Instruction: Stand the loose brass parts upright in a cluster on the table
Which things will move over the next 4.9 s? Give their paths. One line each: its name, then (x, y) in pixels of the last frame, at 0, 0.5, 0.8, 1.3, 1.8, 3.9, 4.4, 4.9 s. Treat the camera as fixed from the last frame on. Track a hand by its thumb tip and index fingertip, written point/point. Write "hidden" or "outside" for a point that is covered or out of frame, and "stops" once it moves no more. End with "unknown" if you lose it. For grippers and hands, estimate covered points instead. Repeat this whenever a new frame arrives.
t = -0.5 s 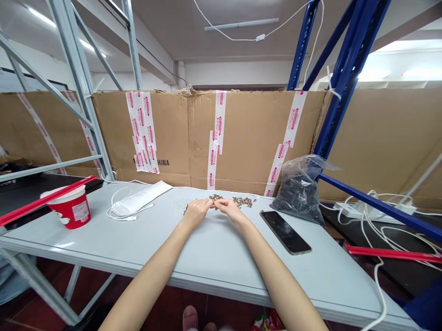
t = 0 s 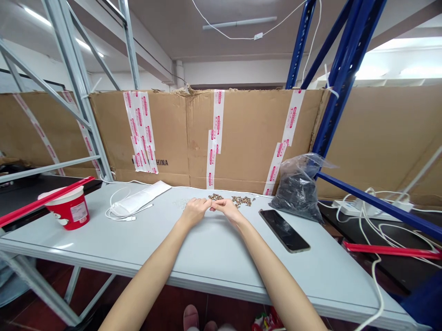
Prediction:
small brass part: (211, 203) (209, 206) (205, 210) (204, 211) (205, 214) hidden hidden hidden
left hand: (205, 205)/(207, 206) (204, 197)/(204, 197) (190, 191)/(190, 192) (167, 202)/(167, 202) (171, 203)/(170, 204) unknown
right hand: (211, 205)/(210, 209) (211, 205)/(212, 204) (208, 208)/(207, 208) (205, 211)/(205, 211) (206, 217)/(206, 216) (236, 206)/(235, 203) (239, 207)/(235, 208) (238, 208)/(233, 207)

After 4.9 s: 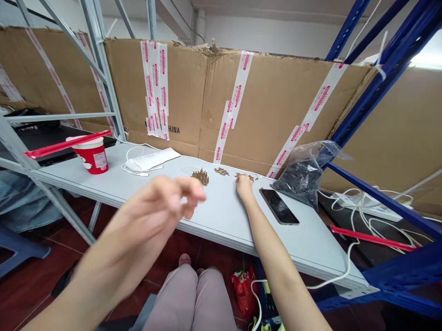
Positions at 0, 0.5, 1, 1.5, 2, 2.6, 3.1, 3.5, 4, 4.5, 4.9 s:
left hand: (186, 194)/(198, 194) (219, 177)/(225, 173) (218, 176)/(218, 177) (218, 175)/(216, 177) (218, 175)/(217, 176) (219, 175)/(220, 176) (219, 177)/(215, 178) (216, 175)/(219, 177) (219, 175)/(220, 175) (220, 176)/(218, 178) (219, 175)/(217, 178)
right hand: (242, 182)/(237, 180) (223, 175)/(223, 170) (221, 177)/(222, 171) (218, 173)/(217, 179) (218, 173)/(219, 179) (219, 174)/(220, 180) stops

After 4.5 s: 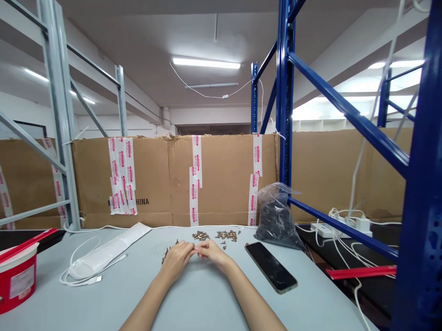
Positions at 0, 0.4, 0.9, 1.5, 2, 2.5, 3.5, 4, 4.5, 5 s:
left hand: (195, 250)/(194, 253) (193, 249)/(192, 253) (191, 250)/(193, 251) (192, 249)/(194, 250) (192, 250)/(190, 255) (187, 252)/(194, 249) (190, 252)/(192, 252) (192, 253)/(190, 255) (190, 251)/(190, 254) (185, 240)/(184, 241)
right hand: (195, 248)/(197, 254) (193, 247)/(198, 255) (194, 248)/(198, 254) (194, 247)/(198, 254) (194, 250)/(192, 256) (196, 250)/(195, 253) (195, 249)/(194, 253) (195, 250)/(194, 252) (195, 250)/(193, 252) (197, 244)/(196, 243)

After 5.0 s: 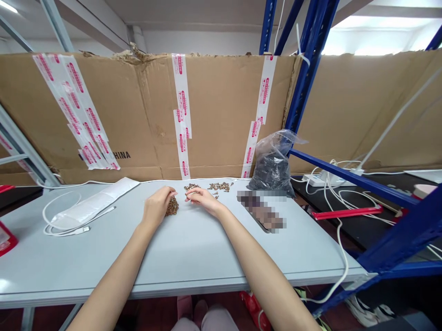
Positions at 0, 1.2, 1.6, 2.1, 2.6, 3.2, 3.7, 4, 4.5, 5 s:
small brass part: hidden hidden hidden hidden hidden (216, 192) (180, 195) stops
left hand: (174, 193)/(173, 194) (136, 195)/(137, 194) (137, 198)/(139, 196) (139, 199)/(140, 199) (139, 199)/(141, 195) (140, 195)/(143, 195) (168, 195)/(170, 187) (175, 199)/(179, 196) (175, 201)/(175, 202) (172, 202)/(177, 202)
right hand: (187, 196)/(186, 195) (186, 199)/(185, 200) (183, 200)/(181, 200) (183, 202)/(180, 201) (184, 201)/(179, 199) (219, 198)/(216, 196) (187, 197)/(182, 191) (178, 198)/(177, 190) (179, 200)/(184, 190) (179, 200)/(185, 192)

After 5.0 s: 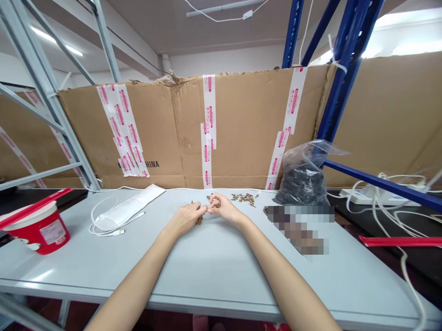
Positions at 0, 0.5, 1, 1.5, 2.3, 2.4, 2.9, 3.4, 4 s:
left hand: (200, 213)/(204, 214) (200, 214)/(202, 217) (199, 215)/(201, 217) (203, 214)/(204, 213) (174, 198)/(174, 199) (171, 200)/(170, 202) (163, 207)/(163, 207) (166, 207)/(164, 209) (170, 206)/(169, 207)
right hand: (209, 213)/(213, 204) (209, 214)/(213, 205) (210, 214)/(214, 205) (208, 213)/(213, 205) (211, 213)/(210, 210) (210, 214)/(210, 211) (211, 212)/(210, 211) (210, 217)/(208, 216) (210, 217)/(210, 218)

